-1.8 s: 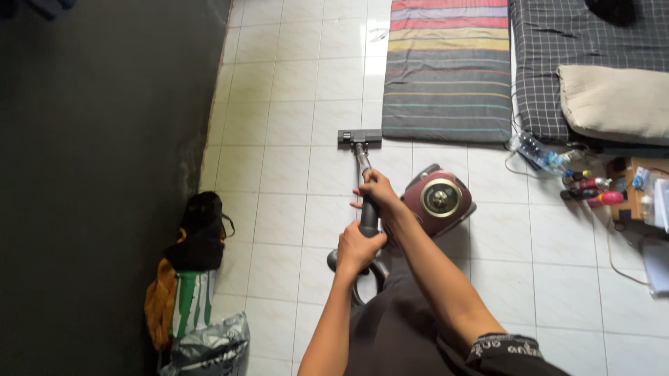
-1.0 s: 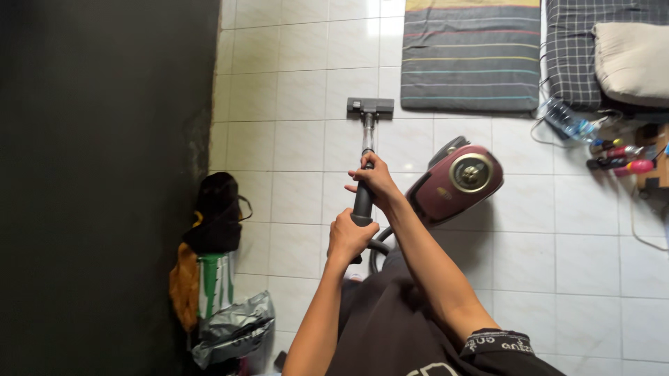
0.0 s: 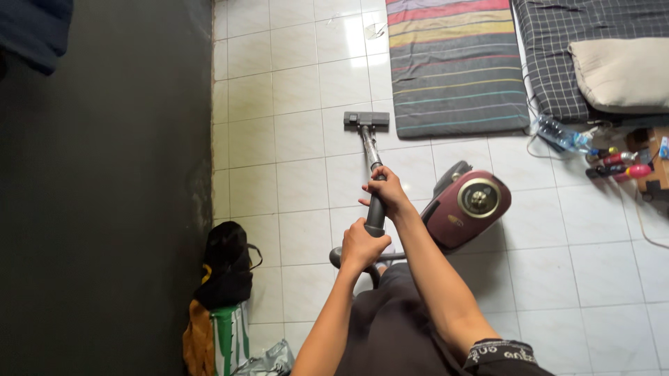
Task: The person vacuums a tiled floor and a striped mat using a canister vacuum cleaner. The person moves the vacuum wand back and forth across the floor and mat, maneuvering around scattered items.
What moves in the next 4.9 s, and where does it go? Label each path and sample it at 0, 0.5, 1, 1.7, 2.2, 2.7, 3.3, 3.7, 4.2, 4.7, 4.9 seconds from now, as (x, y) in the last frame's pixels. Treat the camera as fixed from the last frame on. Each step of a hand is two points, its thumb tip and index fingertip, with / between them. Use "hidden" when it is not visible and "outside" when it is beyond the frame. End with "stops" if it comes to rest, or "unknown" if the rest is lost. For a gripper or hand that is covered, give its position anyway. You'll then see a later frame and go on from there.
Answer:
vacuum wand with floor nozzle: (375, 167) (384, 122) (336, 129) (288, 133) (312, 96) (325, 69) (288, 98) (295, 98) (327, 55) (325, 58) (312, 73)
left hand: (386, 237)/(372, 235) (384, 187)/(373, 184) (322, 189)/(316, 187) (266, 181)/(263, 183) (291, 143)/(287, 145) (303, 116)/(299, 119) (267, 144)/(264, 147) (276, 148)/(273, 150) (320, 107)/(313, 111) (312, 110)/(305, 113) (295, 125)/(291, 127)
right hand: (367, 184)/(372, 175) (373, 143)/(377, 134) (331, 146)/(337, 138) (280, 148)/(305, 128) (301, 119)/(323, 101) (308, 95)/(329, 80) (276, 119)/(298, 100) (286, 122)/(304, 104) (313, 86)/(328, 67) (313, 90)/(327, 72) (301, 101)/(317, 85)

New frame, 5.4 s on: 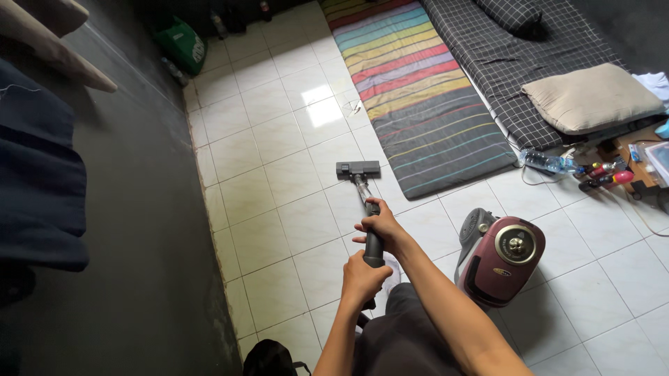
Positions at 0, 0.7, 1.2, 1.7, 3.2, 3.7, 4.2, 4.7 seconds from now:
vacuum wand with floor nozzle: (370, 205) (379, 143) (384, 142) (384, 184) (435, 148) (408, 156) (390, 153) (402, 138)
left hand: (386, 269)/(376, 268) (402, 202)/(390, 204) (401, 201)/(391, 202) (397, 260)/(387, 258) (444, 206)/(428, 208) (398, 214)/(388, 207) (368, 206)/(362, 200) (376, 186)/(371, 181)
right hand: (364, 226)/(366, 201) (372, 174)/(373, 153) (374, 172)/(377, 152) (373, 214)/(378, 195) (414, 172)/(421, 159) (391, 177)/(403, 164) (375, 174)/(388, 163) (385, 161)/(399, 151)

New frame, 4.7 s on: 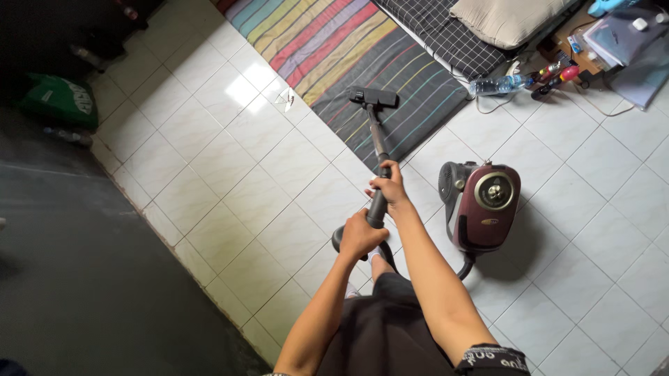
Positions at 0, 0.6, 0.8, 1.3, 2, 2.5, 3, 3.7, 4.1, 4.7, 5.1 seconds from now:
vacuum wand with floor nozzle: (383, 158) (384, 133) (382, 144) (367, 186) (362, 143) (356, 154) (348, 185) (324, 164) (333, 135) (343, 123) (323, 129)
left hand: (383, 232)/(374, 223) (385, 204)/(374, 199) (378, 213)/(369, 207) (346, 257)/(340, 249) (334, 206)/(330, 200) (328, 219)/(322, 212) (326, 258)/(319, 250) (308, 239)/(302, 233) (319, 206)/(313, 201) (330, 189)/(322, 185) (307, 188)/(301, 184)
right hand: (373, 183)/(382, 165) (372, 162)/(381, 144) (370, 167)/(380, 150) (354, 203)/(367, 188) (346, 159)/(360, 147) (336, 174)/(350, 160) (331, 204)/(344, 191) (308, 189)/(318, 175) (317, 164)/(326, 149) (329, 147)/(339, 133) (312, 146)/(323, 134)

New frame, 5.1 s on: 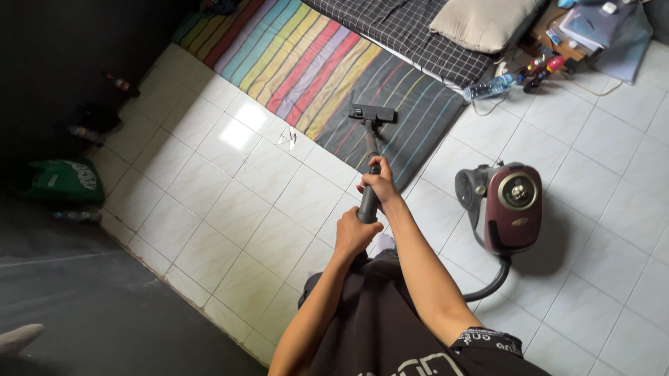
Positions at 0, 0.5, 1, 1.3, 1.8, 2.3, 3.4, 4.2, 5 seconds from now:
vacuum wand with floor nozzle: (374, 160) (329, 167) (321, 159) (322, 139) (326, 128) (316, 136) (295, 152) (306, 142) (319, 109)
left hand: (378, 226)/(368, 222) (327, 236)/(319, 231) (312, 226)/(306, 223) (315, 207)/(308, 203) (323, 198)/(318, 194) (318, 206)/(310, 200) (296, 211)/(290, 209) (306, 201)/(300, 200) (321, 171)/(315, 171)
right hand: (364, 179)/(371, 163) (320, 185)/(328, 170) (309, 181)/(317, 166) (310, 164)/(318, 150) (316, 156)/(322, 140) (306, 162)/(312, 145) (288, 171)/(294, 155) (298, 163)/(305, 147) (310, 136)/(316, 123)

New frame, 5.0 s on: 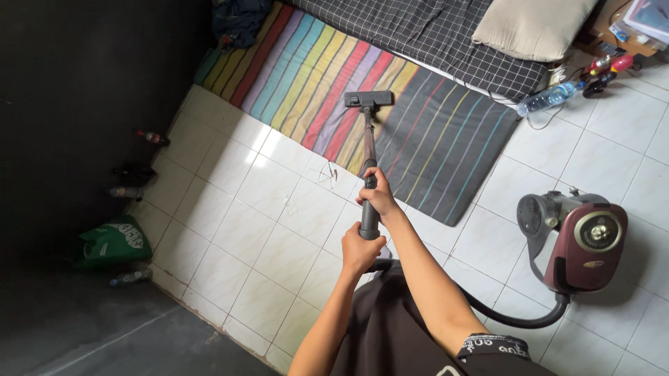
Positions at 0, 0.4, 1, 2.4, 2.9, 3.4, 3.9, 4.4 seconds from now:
vacuum wand with floor nozzle: (370, 163) (362, 157) (363, 165) (373, 182) (357, 162) (351, 170) (371, 200) (368, 199)
left hand: (382, 238)/(373, 235) (376, 233)/(367, 230) (369, 233)/(357, 238) (386, 218)/(361, 210) (367, 204)/(345, 193) (364, 206)/(343, 200) (375, 231)/(366, 226) (386, 230)/(363, 230)
right hand: (361, 192)/(366, 176) (353, 190)/(358, 171) (353, 194)/(361, 176) (383, 229)/(373, 240) (348, 218)/(355, 222) (369, 194)/(349, 199) (362, 271)/(371, 263) (370, 275)/(367, 292)

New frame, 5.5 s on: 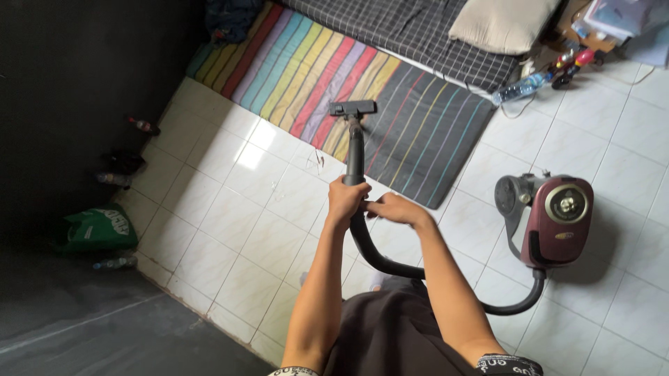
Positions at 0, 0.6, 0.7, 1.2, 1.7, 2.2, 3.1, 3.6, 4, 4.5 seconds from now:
vacuum wand with floor nozzle: (356, 149) (336, 145) (335, 142) (318, 149) (325, 121) (325, 106) (322, 135) (320, 138) (323, 126) (321, 114)
left hand: (367, 186)/(360, 183) (335, 202)/(331, 200) (326, 204)/(322, 202) (306, 206)/(303, 202) (319, 175)/(315, 174) (322, 161)/(317, 160) (307, 189)/(306, 187) (309, 186)/(306, 186) (315, 178)/(312, 177) (316, 168)/(312, 167)
right hand: (368, 202)/(373, 212) (327, 160)/(342, 146) (325, 164)/(337, 147) (310, 164)/(326, 151) (318, 142)/(334, 126) (319, 130)/(334, 115) (313, 155)/(337, 141) (314, 154)/(330, 140) (317, 145)/(338, 131) (315, 136)/(333, 120)

